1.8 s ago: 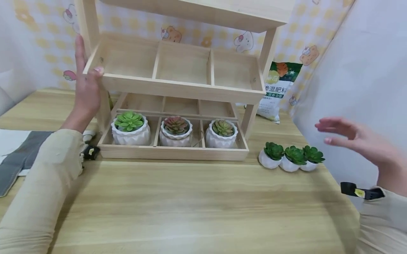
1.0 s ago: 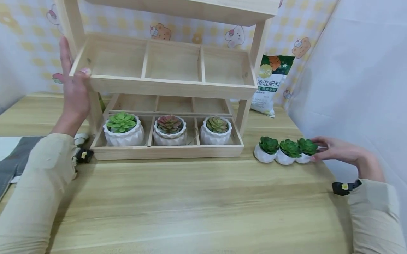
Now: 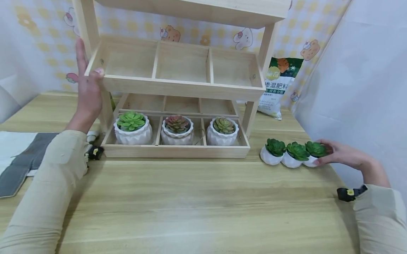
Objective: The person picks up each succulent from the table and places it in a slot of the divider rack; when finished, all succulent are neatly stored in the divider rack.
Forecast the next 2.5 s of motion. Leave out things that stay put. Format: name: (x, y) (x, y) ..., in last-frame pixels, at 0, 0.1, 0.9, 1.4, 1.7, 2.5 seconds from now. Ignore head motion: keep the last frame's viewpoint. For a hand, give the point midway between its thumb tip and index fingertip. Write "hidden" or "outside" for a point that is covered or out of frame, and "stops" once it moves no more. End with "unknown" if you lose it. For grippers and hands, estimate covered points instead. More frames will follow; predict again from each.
green succulent in small white pot: (314, 154) (315, 153) (326, 141) (325, 126) (320, 120) (293, 90)
right hand: (313, 153) (315, 153) (327, 141) (327, 126) (322, 120) (296, 94)

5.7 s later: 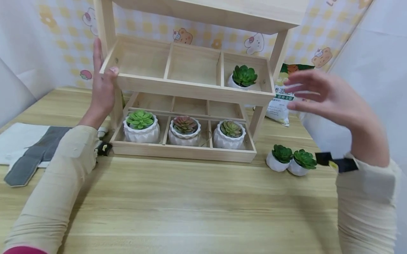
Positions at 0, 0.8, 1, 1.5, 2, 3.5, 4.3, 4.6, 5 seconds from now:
green succulent in small white pot: (302, 162) (302, 162) (302, 162) (302, 162) (302, 163) (307, 159) (316, 151) (316, 150) (319, 144)

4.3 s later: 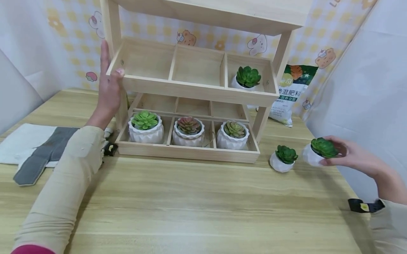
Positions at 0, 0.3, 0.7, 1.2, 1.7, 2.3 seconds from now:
green succulent in small white pot: (320, 152) (320, 150) (323, 144) (305, 130) (275, 113) (252, 85)
right hand: (319, 152) (319, 151) (322, 145) (304, 132) (275, 115) (252, 87)

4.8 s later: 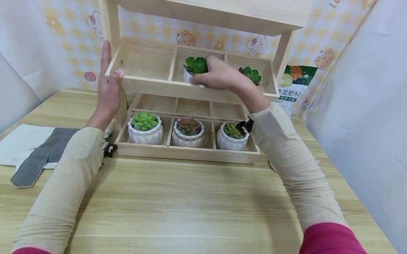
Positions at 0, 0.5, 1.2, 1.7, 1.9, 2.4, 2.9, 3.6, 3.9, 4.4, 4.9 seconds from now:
green succulent in small white pot: hidden (283, 160) (283, 160) (283, 160) (283, 160) (285, 158) (286, 159) (286, 159) (289, 158) (298, 149) (300, 137)
right hand: (194, 75) (207, 61) (293, 129) (289, 143) (289, 148) (286, 159) (286, 162) (285, 160) (287, 158) (297, 149) (299, 137)

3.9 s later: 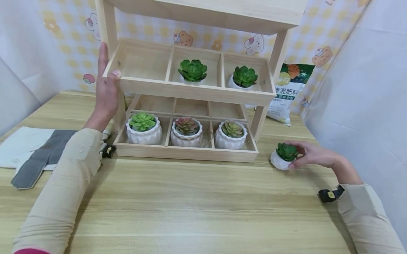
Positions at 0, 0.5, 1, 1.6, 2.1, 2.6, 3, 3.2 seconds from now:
green succulent in small white pot: (284, 156) (293, 147) (293, 135) (270, 115) (239, 103) (208, 90) (183, 75) (172, 68)
right hand: (285, 156) (295, 147) (296, 135) (274, 117) (243, 104) (211, 94) (186, 80) (177, 74)

